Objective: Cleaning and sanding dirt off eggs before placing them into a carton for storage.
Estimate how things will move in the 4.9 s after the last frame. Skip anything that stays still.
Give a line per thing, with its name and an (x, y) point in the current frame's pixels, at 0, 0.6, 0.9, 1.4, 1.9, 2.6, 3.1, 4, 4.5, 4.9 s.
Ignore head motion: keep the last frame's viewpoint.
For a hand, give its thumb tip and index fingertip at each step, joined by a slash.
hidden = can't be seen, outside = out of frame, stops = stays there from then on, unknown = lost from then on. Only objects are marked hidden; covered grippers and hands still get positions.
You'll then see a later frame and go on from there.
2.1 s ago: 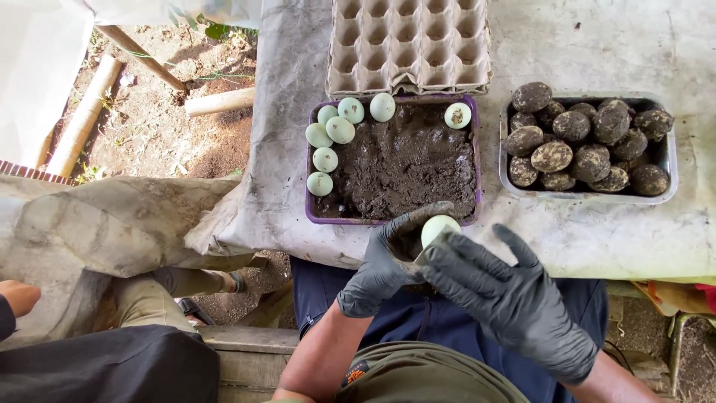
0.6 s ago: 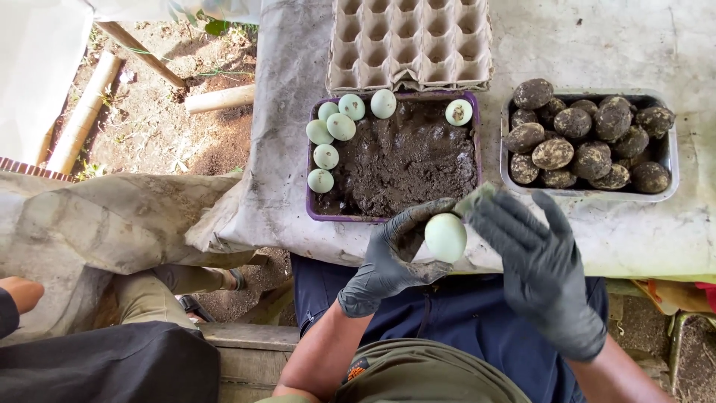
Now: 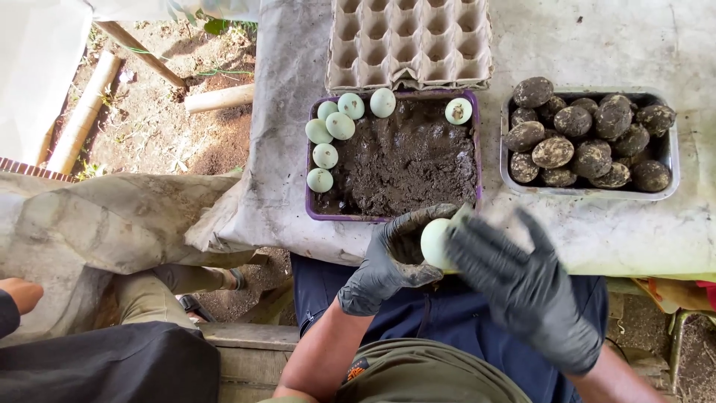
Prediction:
green sandpaper piece: (462, 217) (451, 229) (440, 238) (445, 221) (456, 211) (450, 224) (442, 232) (439, 243) (445, 221) (456, 213)
right hand: (495, 276)/(446, 248) (485, 284)/(435, 261) (478, 285)/(429, 261) (483, 283)/(426, 252) (497, 263)/(447, 234) (513, 276)/(444, 246) (499, 283)/(437, 256) (493, 281)/(435, 264) (486, 267)/(433, 246) (497, 267)/(446, 235)

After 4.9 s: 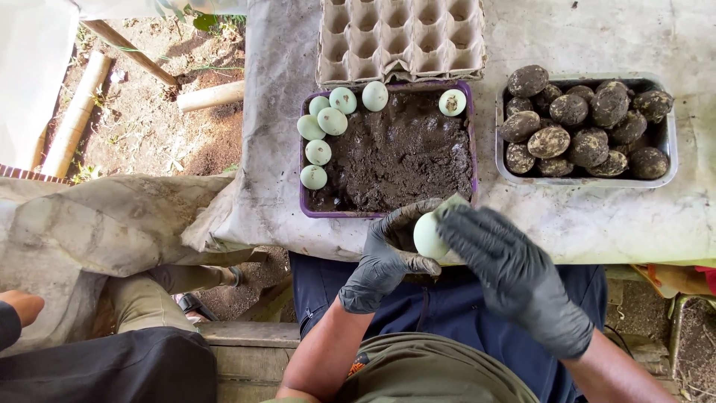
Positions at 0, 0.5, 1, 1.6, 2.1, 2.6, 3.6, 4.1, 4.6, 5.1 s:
pale green duck egg: (432, 235) (434, 228) (439, 240) (432, 239) (433, 249) (440, 247) (433, 222) stops
green sandpaper piece: (451, 209) (435, 230) (472, 197) (443, 223) (438, 228) (446, 219) (452, 199) (448, 207) (430, 224) (428, 229)
left hand: (434, 272)/(433, 207) (441, 268)/(440, 210) (444, 280)/(447, 211) (440, 276)/(443, 215) (448, 274)/(449, 215) (453, 279)/(449, 216) (447, 258)/(438, 194) (443, 255)/(434, 194) (450, 255)/(436, 197) (446, 255)/(434, 202)
right hand: (494, 262)/(441, 232) (483, 268)/(426, 256) (515, 229)/(478, 205) (500, 266)/(432, 252) (506, 277)/(438, 251) (509, 268)/(443, 244) (494, 242)/(444, 220) (497, 261)/(440, 233) (482, 270)/(427, 243) (488, 277)/(425, 248)

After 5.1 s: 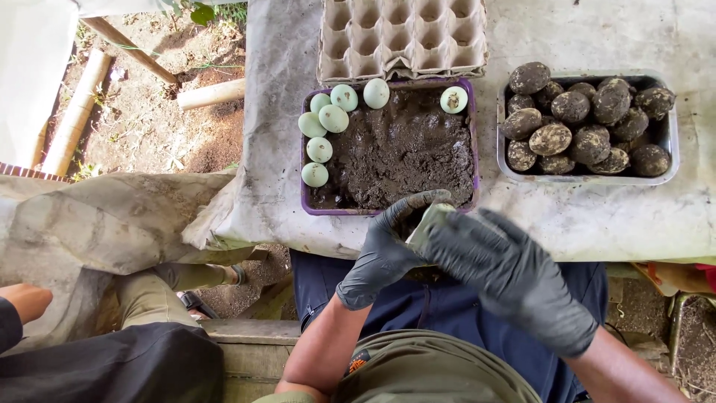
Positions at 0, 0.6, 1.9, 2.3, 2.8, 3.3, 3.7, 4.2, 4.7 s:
green sandpaper piece: (428, 226) (449, 199) (450, 203) (436, 220) (455, 199) (462, 191) (448, 210) (452, 201) (446, 197)
left hand: (447, 252)/(435, 199) (450, 253)/(438, 194) (442, 257)/(433, 200) (442, 255)/(435, 202) (437, 254)/(435, 195) (435, 251)/(433, 197) (429, 254)/(428, 197) (441, 257)/(434, 197) (450, 253)/(435, 198)
right hand: (488, 274)/(425, 245) (491, 241)/(441, 211) (493, 254)/(437, 229) (489, 271)/(428, 247) (499, 250)/(442, 226) (500, 244)/(449, 214) (481, 255)/(435, 241) (494, 253)/(438, 225) (491, 241)/(433, 213)

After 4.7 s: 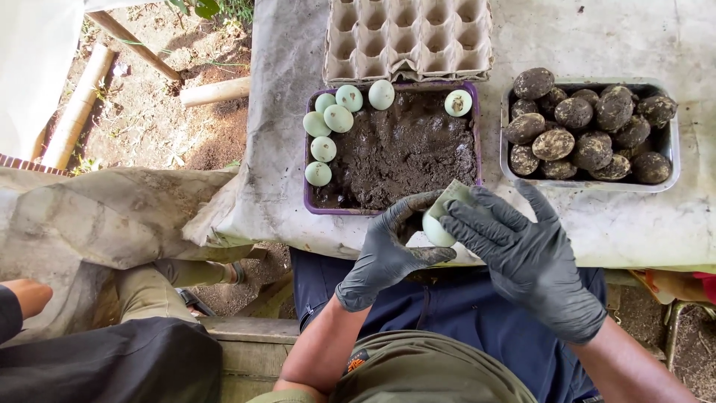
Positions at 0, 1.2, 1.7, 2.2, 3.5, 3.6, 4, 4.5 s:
green sandpaper piece: (451, 199) (449, 214) (456, 196) (438, 219) (426, 239) (424, 242) (450, 202) (451, 196)
right hand: (495, 244)/(438, 214) (492, 260)/(437, 230) (490, 241)/(448, 210) (481, 265)/(431, 236) (480, 284)/(427, 253) (472, 275)/(416, 250) (489, 251)/(442, 214) (490, 241)/(445, 207)

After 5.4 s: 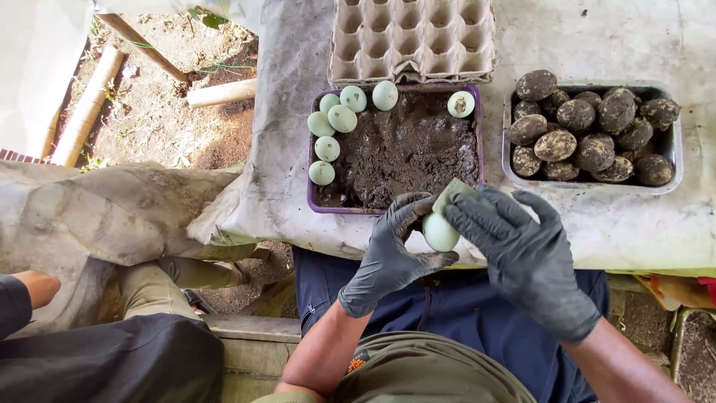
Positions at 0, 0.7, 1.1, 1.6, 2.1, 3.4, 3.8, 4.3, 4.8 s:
green sandpaper piece: (452, 196) (434, 224) (446, 204) (432, 223) (463, 197) (472, 196) (457, 200) (458, 232) (458, 234)
right hand: (492, 242)/(446, 206) (482, 269)/(434, 233) (486, 254)/(441, 221) (479, 266)/(437, 230) (504, 251)/(462, 204) (506, 239)/(476, 194) (493, 238)/(477, 219) (460, 249)/(448, 232) (464, 246)/(450, 223)

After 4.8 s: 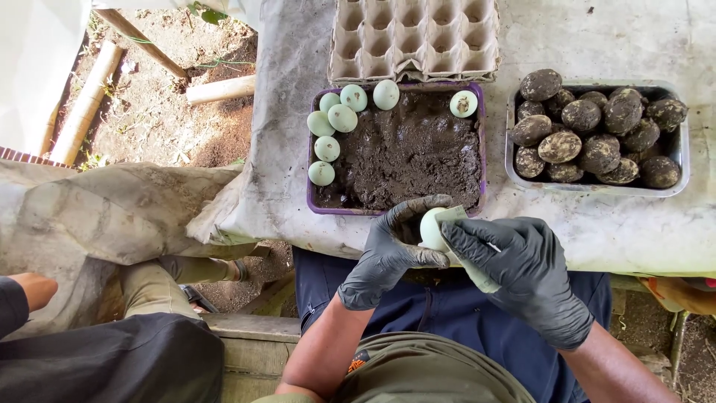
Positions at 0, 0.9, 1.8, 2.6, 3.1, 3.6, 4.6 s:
pale green duck egg: (436, 228) (434, 227) (430, 216) (425, 212) (431, 209) (422, 210) (432, 187)
green sandpaper piece: (460, 237) (470, 232) (473, 225) (493, 237) (531, 260) (459, 201) (454, 221)
left hand: (446, 262)/(443, 203) (448, 254)/(435, 198) (438, 241)/(430, 188) (427, 244)/(428, 178) (429, 230)/(437, 182) (425, 248)/(428, 182) (443, 221)/(437, 164)
right hand: (466, 249)/(452, 227) (476, 259)/(457, 224) (477, 250)/(460, 214) (525, 255)/(491, 220) (544, 268)/(524, 237) (452, 238)/(437, 209) (452, 236)/(436, 189)

